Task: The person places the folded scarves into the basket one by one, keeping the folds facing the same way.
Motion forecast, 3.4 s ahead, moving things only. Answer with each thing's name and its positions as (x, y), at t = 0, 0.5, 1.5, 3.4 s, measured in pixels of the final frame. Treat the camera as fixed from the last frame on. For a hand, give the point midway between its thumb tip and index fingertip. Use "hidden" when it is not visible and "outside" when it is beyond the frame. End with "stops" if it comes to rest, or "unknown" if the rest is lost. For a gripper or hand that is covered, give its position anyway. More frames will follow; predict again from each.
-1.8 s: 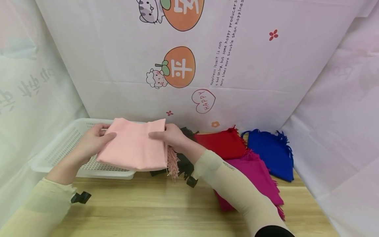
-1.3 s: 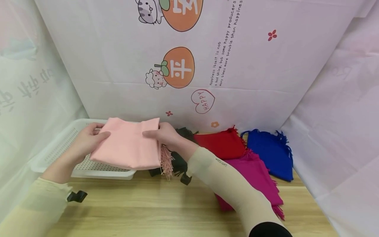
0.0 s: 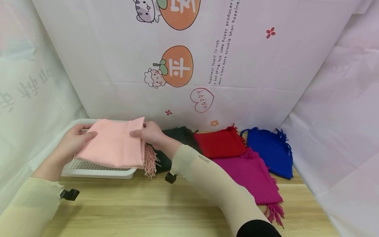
light pink scarf: (114, 144) (110, 145) (104, 147) (99, 150)
left hand: (97, 129) (94, 130) (88, 134) (82, 138)
right hand: (136, 131) (133, 130) (125, 135) (120, 142)

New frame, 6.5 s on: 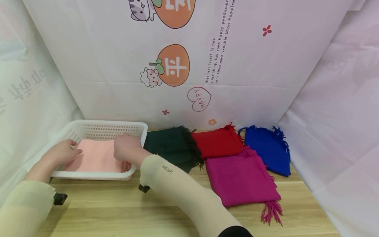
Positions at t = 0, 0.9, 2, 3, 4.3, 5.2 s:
left hand: (81, 147) (87, 146) (109, 147) (124, 148) (138, 150) (149, 152)
right hand: (122, 150) (123, 141) (132, 146) (152, 148) (174, 151) (193, 152)

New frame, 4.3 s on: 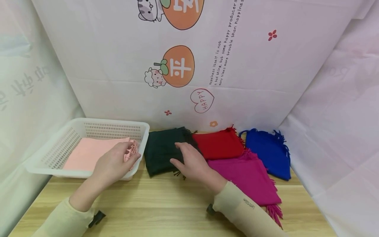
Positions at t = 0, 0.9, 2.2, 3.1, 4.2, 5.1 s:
left hand: (141, 150) (152, 152) (169, 157) (182, 161) (199, 167) (210, 171)
right hand: (177, 152) (195, 153) (221, 154) (232, 158) (244, 162) (259, 162)

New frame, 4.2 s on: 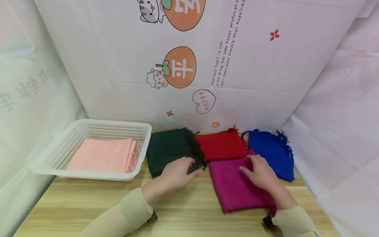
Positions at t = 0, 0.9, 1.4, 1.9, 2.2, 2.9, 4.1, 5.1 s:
left hand: (201, 168) (212, 172) (217, 178) (218, 181) (217, 185) (221, 184) (228, 181) (225, 183)
right hand: (246, 162) (261, 162) (267, 168) (266, 173) (266, 174) (264, 175) (262, 176) (260, 175)

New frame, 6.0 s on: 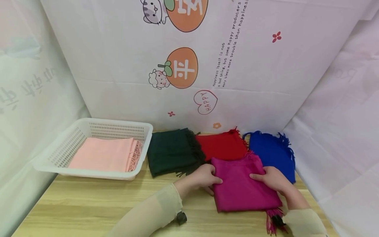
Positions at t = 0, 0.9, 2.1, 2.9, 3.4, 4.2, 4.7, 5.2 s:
magenta scarf: (244, 184) (241, 184) (233, 183) (227, 182) (221, 181) (213, 177) (206, 174) (197, 168)
left hand: (222, 181) (221, 180) (214, 176) (208, 174) (202, 172) (194, 167) (189, 163) (180, 156)
right hand: (258, 177) (255, 174) (247, 173) (241, 172) (236, 172) (229, 170) (223, 166) (217, 160)

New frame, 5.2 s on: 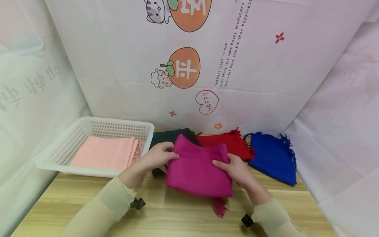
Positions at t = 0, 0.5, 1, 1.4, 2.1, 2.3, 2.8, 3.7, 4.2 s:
magenta scarf: (198, 168) (190, 163) (182, 160) (174, 157) (164, 153) (160, 152) (153, 151) (143, 149) (137, 147)
left hand: (181, 156) (173, 152) (164, 149) (158, 145) (147, 141) (144, 140) (138, 138) (128, 136) (122, 134)
right hand: (218, 161) (211, 156) (203, 152) (196, 150) (186, 145) (183, 145) (177, 144) (167, 142) (162, 140)

